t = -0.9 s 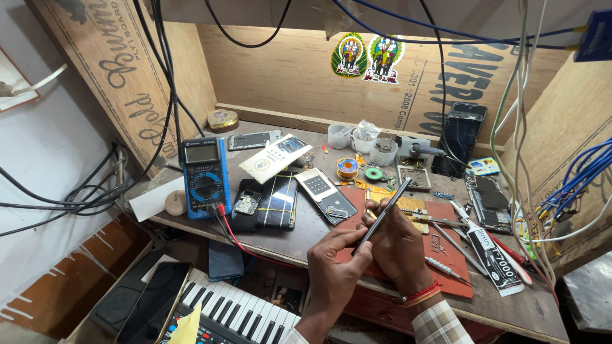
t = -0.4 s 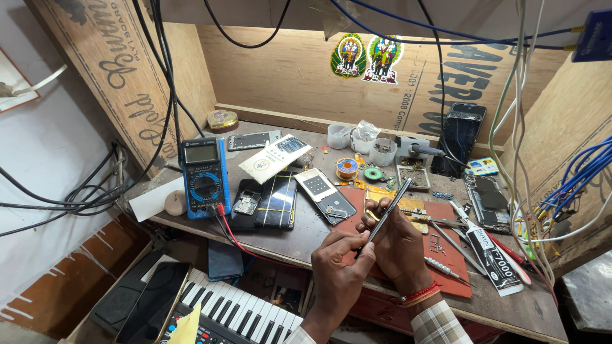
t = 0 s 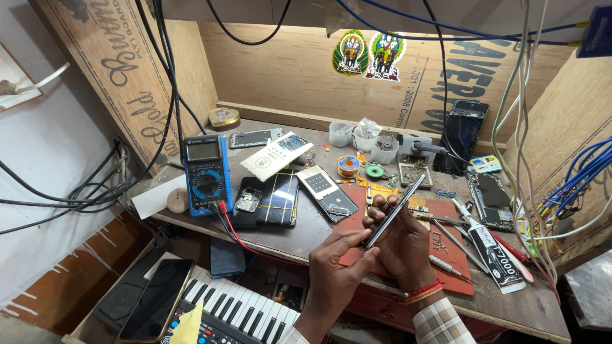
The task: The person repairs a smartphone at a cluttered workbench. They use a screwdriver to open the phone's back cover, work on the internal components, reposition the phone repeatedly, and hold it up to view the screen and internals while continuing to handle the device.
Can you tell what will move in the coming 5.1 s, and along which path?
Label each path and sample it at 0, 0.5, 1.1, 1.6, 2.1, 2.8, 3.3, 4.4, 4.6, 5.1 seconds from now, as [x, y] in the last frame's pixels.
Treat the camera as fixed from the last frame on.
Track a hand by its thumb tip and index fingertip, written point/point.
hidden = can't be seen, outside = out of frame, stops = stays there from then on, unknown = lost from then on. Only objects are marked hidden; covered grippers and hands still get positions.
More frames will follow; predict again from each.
smartphone with back cover removed: [395, 212] [397, 212] [392, 206] [382, 206] [383, 208] [383, 207] [381, 209] [389, 207] [388, 207] [370, 218]
left hand: [373, 250]/[367, 230] [376, 249]/[371, 239] [364, 235]/[360, 221] [335, 215]/[339, 206] [338, 218]/[342, 215] [338, 218]/[342, 221] [340, 222]/[343, 226] [343, 225]/[347, 229] [343, 229]/[347, 228] [344, 239]/[353, 236]
right hand: [406, 202]/[393, 204] [407, 202]/[393, 204] [411, 202]/[394, 199] [399, 197]/[380, 187] [401, 196]/[385, 183] [402, 195]/[379, 184] [400, 195]/[379, 184] [406, 194]/[379, 183] [405, 195]/[382, 184] [387, 198]/[358, 196]

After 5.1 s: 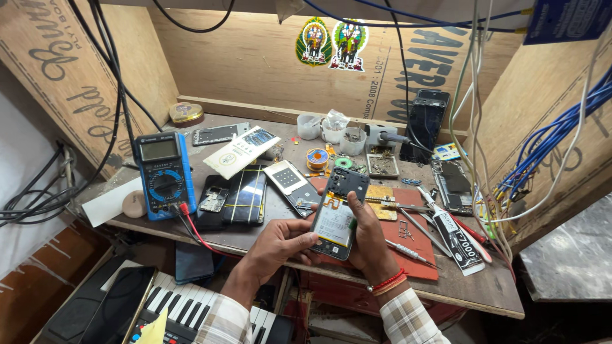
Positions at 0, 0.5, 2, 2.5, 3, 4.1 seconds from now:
smartphone with back cover removed: [339, 213] [322, 199] [290, 217] [292, 218] [286, 215] [283, 212]
left hand: [314, 236]/[324, 232] [308, 229]/[316, 221] [277, 222]/[294, 193] [286, 225]/[295, 192] [277, 218]/[284, 189] [282, 206]/[290, 186]
right hand: [355, 192]/[327, 191] [335, 204]/[327, 190] [337, 239]/[327, 193] [341, 239]/[327, 190] [336, 222]/[324, 201] [330, 222]/[317, 208]

